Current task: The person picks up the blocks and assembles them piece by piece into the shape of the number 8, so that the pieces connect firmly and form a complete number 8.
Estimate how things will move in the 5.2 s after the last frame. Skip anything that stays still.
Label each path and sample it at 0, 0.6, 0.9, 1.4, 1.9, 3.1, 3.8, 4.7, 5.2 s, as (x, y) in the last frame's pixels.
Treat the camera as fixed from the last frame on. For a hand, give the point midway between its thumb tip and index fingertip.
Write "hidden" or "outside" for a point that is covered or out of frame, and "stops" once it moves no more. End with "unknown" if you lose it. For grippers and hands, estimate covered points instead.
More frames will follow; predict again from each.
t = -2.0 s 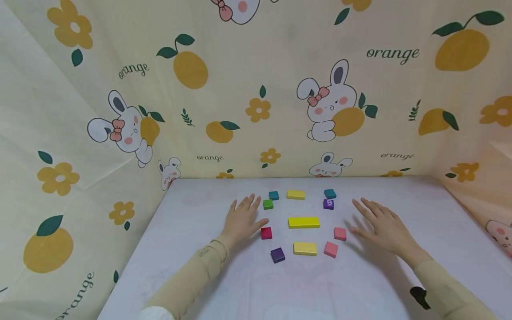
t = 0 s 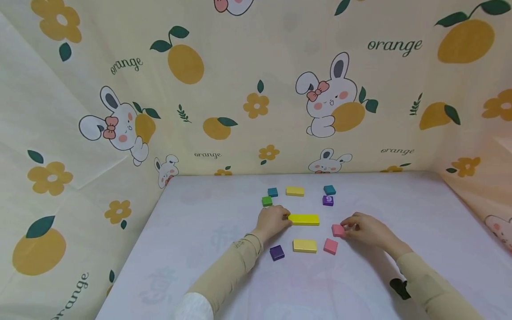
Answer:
pink square block: (338, 230) (330, 229) (327, 229) stops
purple block with white number: (328, 201) (328, 201) (328, 201) (328, 201) (328, 201) (328, 201) (326, 202) (320, 210) (319, 210)
right hand: (346, 231) (337, 230) (334, 230) (332, 230) (331, 229) (337, 195) (335, 198) (328, 206) (327, 209)

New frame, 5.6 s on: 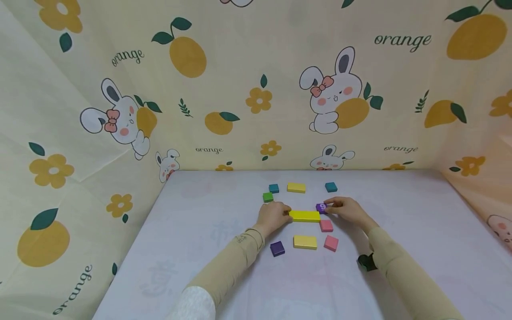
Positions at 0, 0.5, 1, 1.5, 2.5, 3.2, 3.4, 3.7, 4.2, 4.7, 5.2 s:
green square block: (268, 197) (268, 197) (268, 197) (268, 197) (268, 197) (269, 198) (270, 199) (273, 202) (282, 207) stops
left hand: (297, 215) (296, 215) (297, 215) (292, 209) (271, 200) (270, 198) (272, 200) (275, 203) (284, 207) stops

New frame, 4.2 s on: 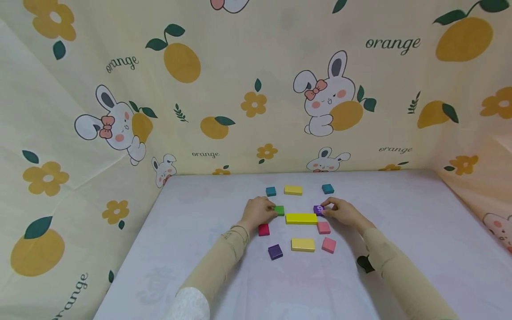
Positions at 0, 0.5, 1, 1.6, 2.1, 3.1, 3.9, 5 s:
red square block: (264, 229) (264, 229) (264, 229) (264, 229) (264, 229) (265, 231) (278, 229) (283, 228)
left hand: (281, 210) (282, 210) (282, 210) (283, 211) (273, 222) (266, 230) (279, 229) (283, 227)

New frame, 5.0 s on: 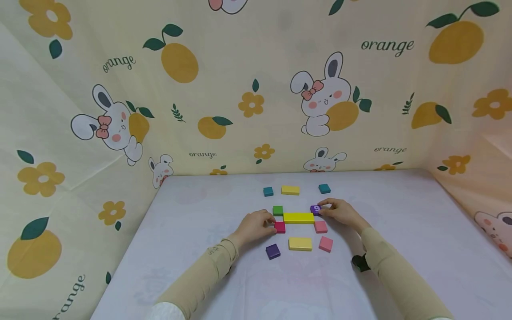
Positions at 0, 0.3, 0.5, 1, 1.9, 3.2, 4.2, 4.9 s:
right hand: (323, 209) (323, 208) (323, 208) (324, 207) (330, 225) (329, 241) stops

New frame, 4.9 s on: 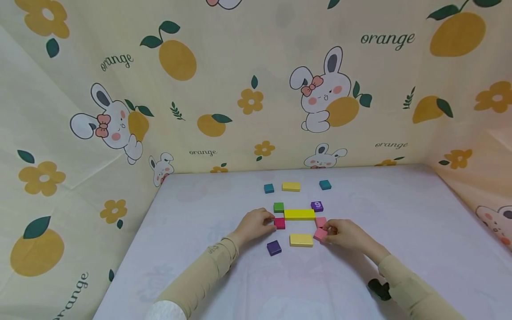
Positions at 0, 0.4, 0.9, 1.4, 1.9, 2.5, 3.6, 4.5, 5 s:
dark purple square block: (274, 247) (274, 247) (274, 247) (274, 247) (274, 247) (276, 245) (282, 235) stops
left hand: (280, 223) (281, 223) (277, 229) (275, 243) (274, 249) (276, 246) (282, 238) stops

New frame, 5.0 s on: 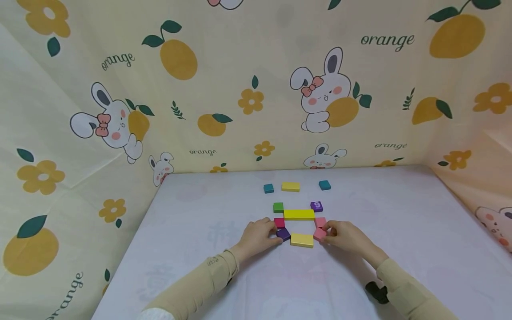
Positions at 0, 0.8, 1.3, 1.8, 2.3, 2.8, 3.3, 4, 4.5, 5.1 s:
right hand: (326, 237) (324, 233) (311, 238) (311, 243) (309, 243) (309, 244) (315, 228) (327, 199) (330, 191) (334, 184)

